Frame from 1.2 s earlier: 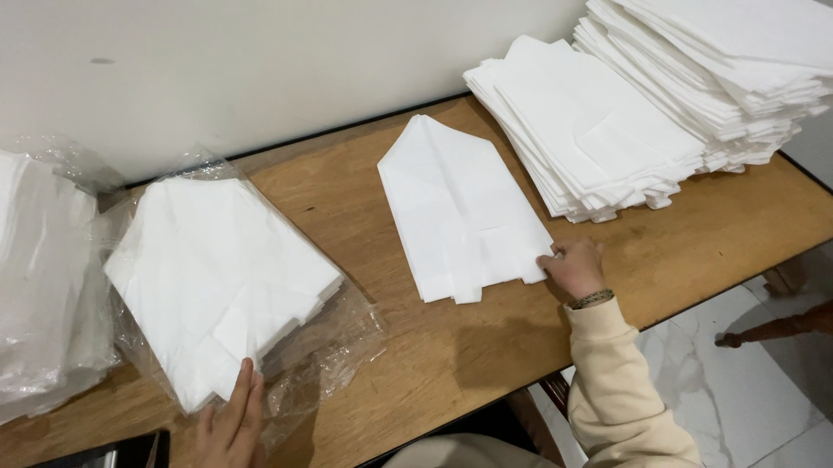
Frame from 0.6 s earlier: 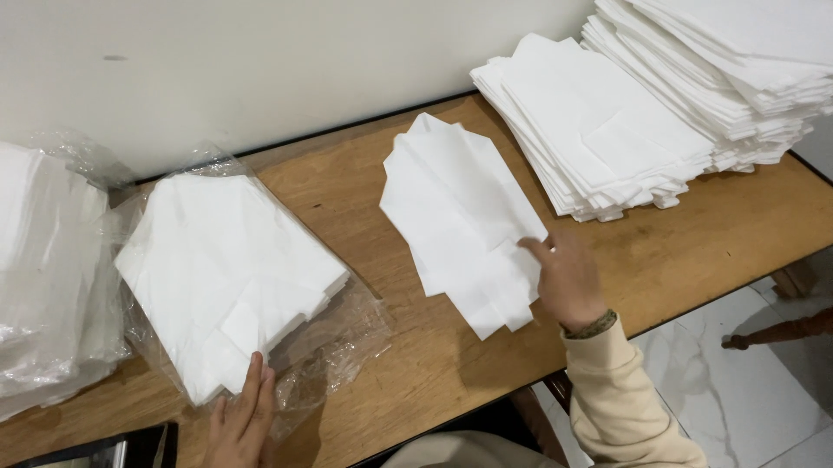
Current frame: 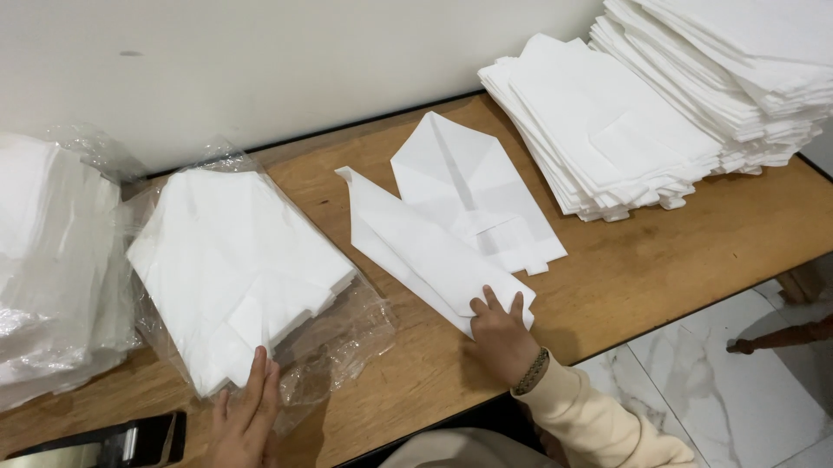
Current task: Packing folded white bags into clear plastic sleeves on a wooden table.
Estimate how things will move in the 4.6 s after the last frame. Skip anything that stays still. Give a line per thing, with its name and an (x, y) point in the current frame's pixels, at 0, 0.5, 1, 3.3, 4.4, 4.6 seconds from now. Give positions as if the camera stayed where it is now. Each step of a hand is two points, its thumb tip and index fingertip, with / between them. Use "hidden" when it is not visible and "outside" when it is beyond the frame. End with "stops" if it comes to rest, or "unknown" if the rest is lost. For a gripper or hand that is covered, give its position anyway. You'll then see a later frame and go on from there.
folded white bag: (436, 257) (434, 257) (431, 247) hidden (263, 321) (240, 311)
left hand: (260, 430)/(275, 370) (255, 433)/(274, 370) (266, 433)/(269, 372) (283, 374)/(310, 298) (310, 410)/(334, 327) (314, 404)/(326, 332)
right hand: (479, 335)/(484, 334) (489, 353)/(478, 324) (504, 294)/(493, 286) unknown

